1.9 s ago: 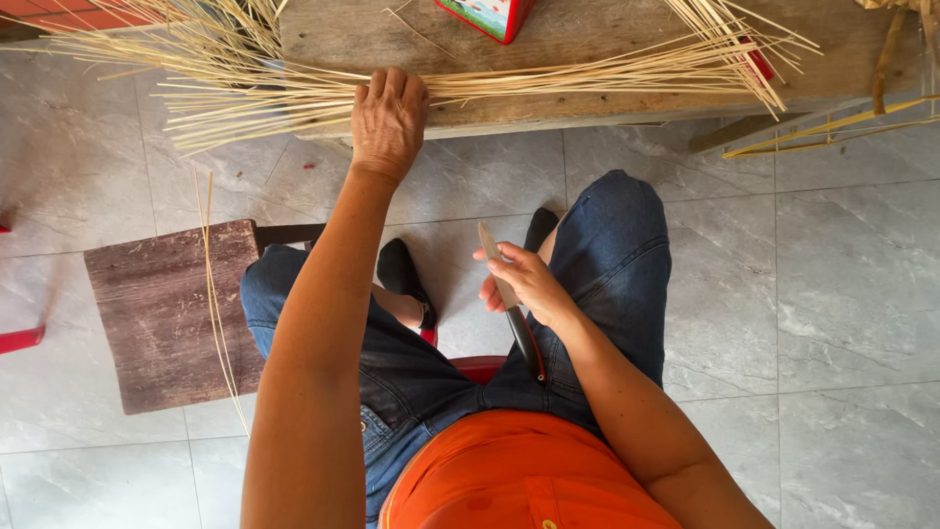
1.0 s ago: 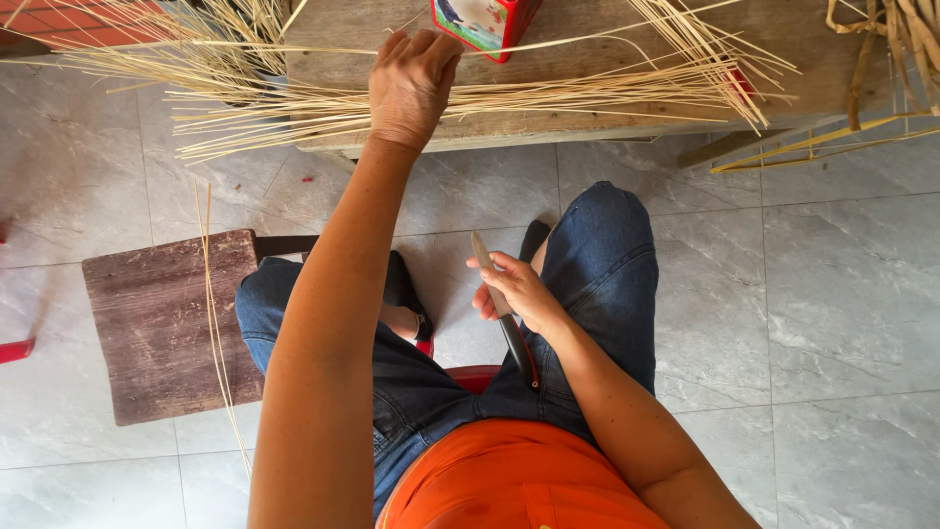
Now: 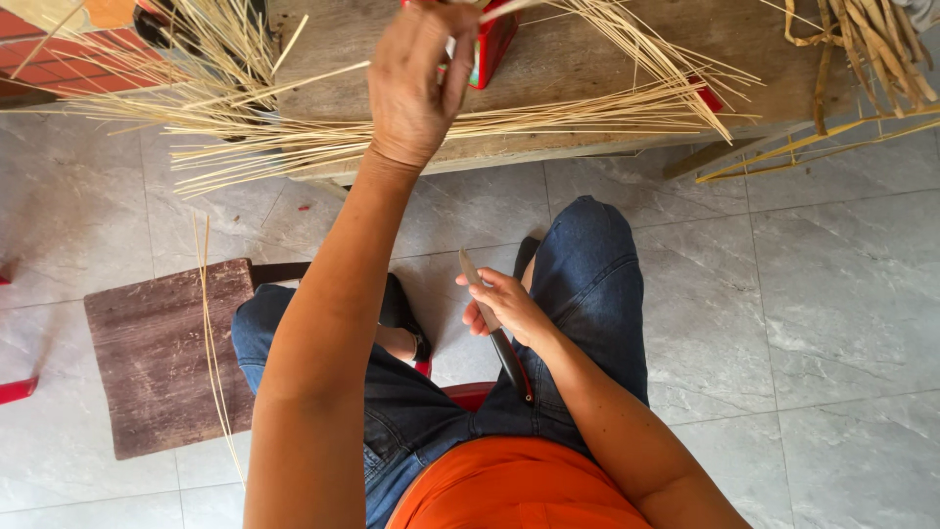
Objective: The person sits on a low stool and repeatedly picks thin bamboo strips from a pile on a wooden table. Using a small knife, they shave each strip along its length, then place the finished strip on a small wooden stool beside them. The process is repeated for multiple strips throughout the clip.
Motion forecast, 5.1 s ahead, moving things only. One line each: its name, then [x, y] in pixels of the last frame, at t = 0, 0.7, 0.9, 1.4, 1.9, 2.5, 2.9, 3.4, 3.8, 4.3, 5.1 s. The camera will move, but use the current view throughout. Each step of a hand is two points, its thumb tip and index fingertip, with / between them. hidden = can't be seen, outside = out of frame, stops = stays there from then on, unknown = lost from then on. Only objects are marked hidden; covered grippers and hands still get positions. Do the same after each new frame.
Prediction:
small black-handled knife: [493, 326] [494, 323] [490, 318] [490, 318] [515, 331] [556, 339] [631, 309] [554, 365] [490, 385] [587, 331] [475, 414]
thin bamboo strip: [433, 37] [496, 19] [511, 15] [515, 45] [443, 257] [474, 330] [447, 358] [420, 324] [459, 347] [469, 341] [449, 344]
left hand: [475, 22]/[469, 11] outside [491, 26]/[484, 25] [471, 56]/[468, 55] [407, 304]/[408, 297] [366, 432]/[369, 421] [332, 452]/[335, 438] [351, 428]/[355, 411] [401, 412]/[403, 406] [363, 435]/[366, 430] [408, 400]/[415, 384]
right hand: [473, 284]/[459, 280] [471, 283]/[457, 278] [468, 280]/[455, 276] [471, 278]/[456, 272] [499, 307]/[483, 253] [541, 308]/[526, 276] [630, 270]/[629, 236] [549, 343]/[535, 291] [470, 378]/[451, 337] [574, 294]/[569, 258] [463, 403]/[438, 353]

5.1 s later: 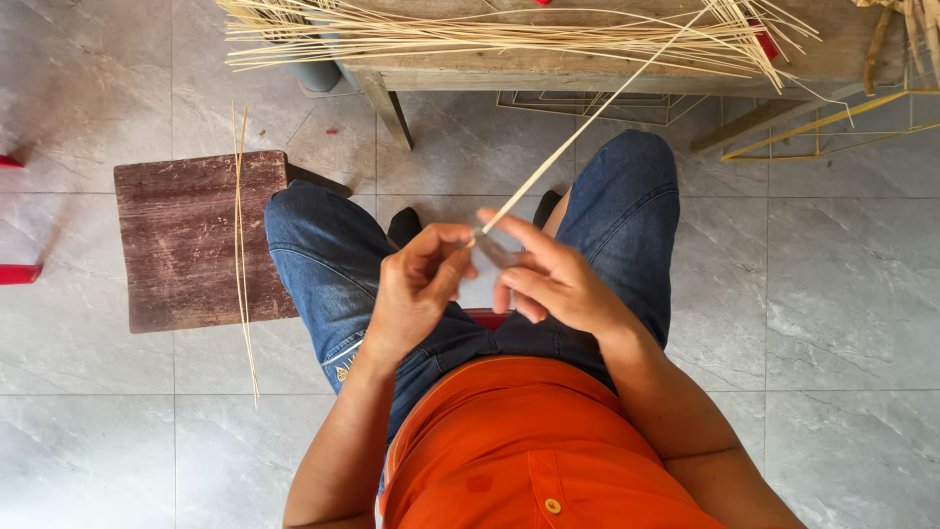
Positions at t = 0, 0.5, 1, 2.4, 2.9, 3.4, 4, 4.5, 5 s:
small black-handled knife: [526, 279] [559, 242] [692, 200] [563, 254] [570, 233] [594, 231] [512, 265] [581, 220] [508, 274]
thin bamboo strip: [511, 203] [549, 180] [514, 199] [523, 201] [548, 173] [521, 190] [522, 181] [538, 175] [510, 192]
left hand: [462, 254]/[470, 242] [443, 267]/[448, 269] [422, 271]/[430, 270] [468, 253]/[483, 242] [450, 263]/[457, 264] [452, 263]/[459, 261] [460, 246]/[466, 245] [448, 261]/[453, 263] [467, 245]/[473, 239]
right hand: [516, 266]/[497, 214] [538, 219]/[530, 180] [691, 152]/[701, 108] [546, 237]/[535, 177] [551, 205]/[544, 163] [572, 204]/[564, 149] [495, 255]/[476, 212] [563, 187]/[561, 143] [497, 262]/[475, 216]

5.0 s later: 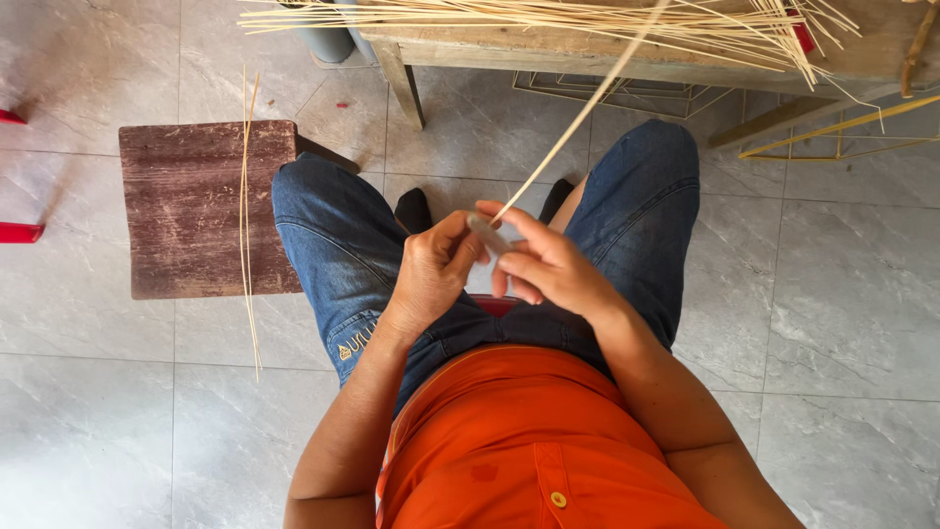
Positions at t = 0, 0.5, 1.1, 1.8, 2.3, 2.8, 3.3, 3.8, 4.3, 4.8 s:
small black-handled knife: [521, 264] [530, 245] [632, 190] [565, 241] [544, 237] [635, 201] [706, 172] [532, 261] [539, 263] [649, 207]
thin bamboo strip: [529, 181] [537, 174] [564, 166] [541, 171] [561, 154] [562, 178] [540, 197] [596, 154] [576, 158] [606, 158]
left hand: [482, 233]/[487, 227] [467, 242]/[471, 242] [444, 267]/[447, 269] [498, 224]/[501, 205] [464, 252]/[484, 260] [395, 292]/[414, 303] [352, 302]/[377, 314] [462, 247]/[484, 249] [461, 245]/[481, 254] [417, 268]/[436, 279]
right hand: [511, 252]/[491, 204] [512, 233]/[498, 194] [622, 143]/[623, 105] [545, 208]/[531, 162] [526, 216]/[515, 178] [625, 158]/[621, 121] [713, 121]/[716, 85] [517, 247]/[497, 203] [522, 245]/[502, 206] [645, 163]/[638, 126]

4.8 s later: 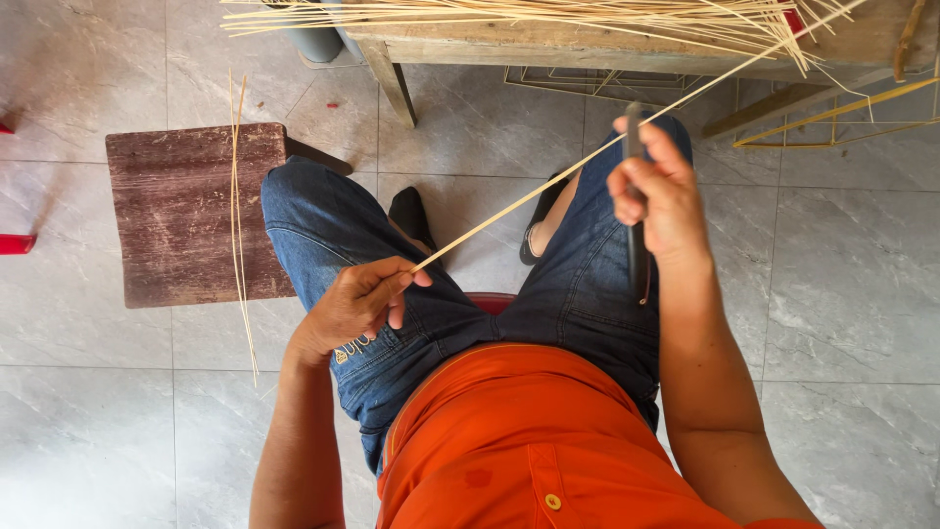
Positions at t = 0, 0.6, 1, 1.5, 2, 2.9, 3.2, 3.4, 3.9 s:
small black-handled knife: [636, 203] [541, 253] [528, 253] [617, 214] [557, 245] [574, 233] [528, 248] [579, 213] [549, 247]
thin bamboo strip: [590, 156] [607, 153] [587, 148] [593, 151] [605, 141] [590, 132] [607, 135] [572, 142] [520, 128]
left hand: [406, 273]/[426, 282] [453, 247]/[470, 245] [446, 244]/[460, 249] [421, 256]/[438, 259] [451, 229]/[463, 228] [439, 237]/[454, 241] [451, 235]/[466, 238] [444, 243]/[461, 244] [459, 226]/[487, 232]
right hand: [630, 159]/[622, 122] [520, 230]/[501, 193] [509, 235]/[491, 200] [608, 176]/[608, 122] [533, 217]/[514, 174] [553, 210]/[542, 157] [509, 224]/[490, 191] [563, 178]/[547, 148] [531, 224]/[519, 165]

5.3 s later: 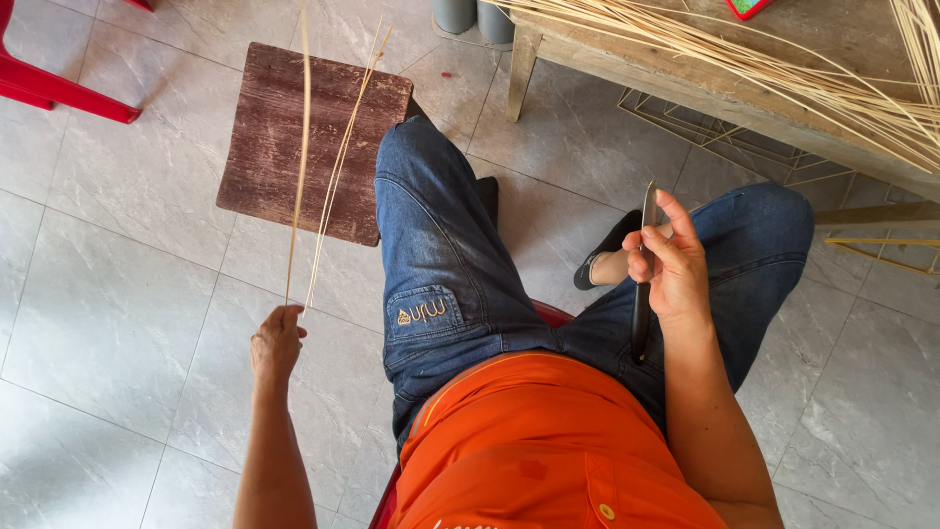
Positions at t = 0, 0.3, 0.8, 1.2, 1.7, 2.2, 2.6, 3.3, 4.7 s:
small black-handled knife: [643, 273] [641, 273] [611, 274] [611, 270] [607, 264] [607, 258] [619, 260] [670, 292] [734, 257]
thin bamboo strip: [304, 154] [326, 140] [324, 165] stops
thin bamboo strip: hidden hidden hidden hidden [787, 25] outside [794, 56] [640, 243] [587, 241]
left hand: [289, 310]/[301, 313] [294, 327]/[289, 328] [397, 149]/[397, 130] [654, 24]/[658, 17] outside outside [725, 85]/[721, 81] [550, 263]/[561, 277] [477, 278]/[485, 279]
right hand: [648, 228]/[655, 195] [647, 227]/[641, 204] [615, 230]/[595, 224] [614, 223]/[599, 215] [609, 217]/[595, 208] [615, 211]/[598, 205] [628, 215]/[613, 199] [672, 276]/[661, 216] [743, 217]/[769, 180]

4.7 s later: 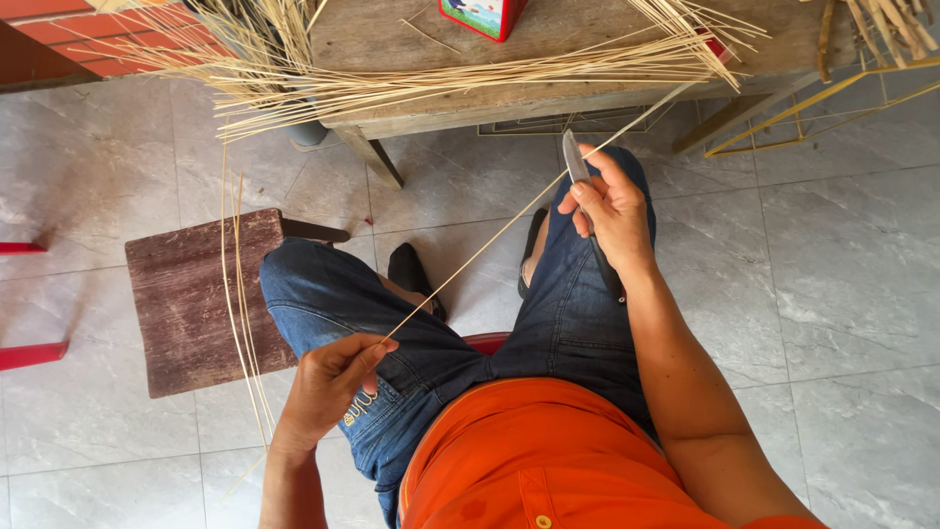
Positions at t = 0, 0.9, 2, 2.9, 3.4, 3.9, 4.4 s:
small black-handled knife: [592, 217] [625, 193] [605, 45] stops
thin bamboo strip: [463, 269] [436, 278] [364, 236] [351, 259] [323, 256] [389, 254] [416, 266]
metal scissors: hidden hidden hidden hidden [521, 125] [541, 200] [573, 155]
left hand: [383, 349]/[393, 345] [343, 361]/[356, 353] [342, 315]/[355, 304] [341, 323]/[354, 308] [329, 336]/[340, 320] [350, 341]/[361, 329] [362, 340]/[372, 329]
right hand: [572, 187]/[575, 148] [615, 150]/[617, 116] outside outside [510, 200]/[506, 197] [546, 225]/[524, 195] [572, 187]/[558, 168]

